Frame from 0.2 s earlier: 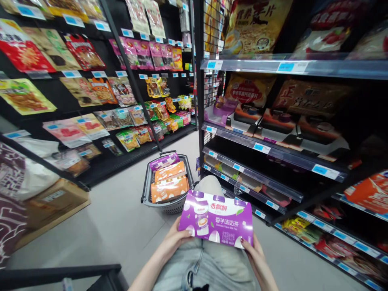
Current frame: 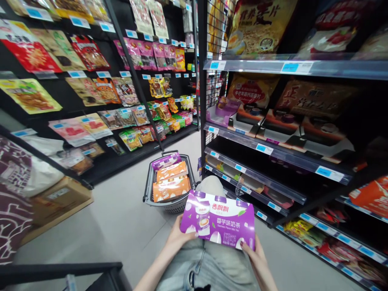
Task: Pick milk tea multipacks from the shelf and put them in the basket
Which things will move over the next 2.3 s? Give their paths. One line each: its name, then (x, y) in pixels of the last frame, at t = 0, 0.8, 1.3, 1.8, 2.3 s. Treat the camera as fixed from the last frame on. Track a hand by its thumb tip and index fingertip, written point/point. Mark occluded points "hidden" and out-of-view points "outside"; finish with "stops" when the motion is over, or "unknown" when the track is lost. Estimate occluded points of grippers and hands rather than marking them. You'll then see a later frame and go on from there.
left hand: (197, 232)/(188, 215) (192, 231)/(189, 214) (196, 233)/(187, 214) (195, 233)/(187, 213) (194, 224)/(189, 212)

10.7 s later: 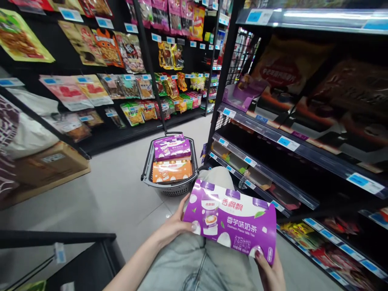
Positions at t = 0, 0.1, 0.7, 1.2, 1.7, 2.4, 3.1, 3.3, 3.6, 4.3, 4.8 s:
left hand: (196, 225)/(191, 194) (198, 226)/(191, 194) (200, 226)/(192, 196) (201, 226)/(195, 196) (204, 230)/(191, 195) (200, 228)/(197, 199) (203, 226)/(197, 198) (201, 225)/(196, 198) (203, 228)/(197, 197) (207, 230)/(197, 199) (200, 224)/(196, 198)

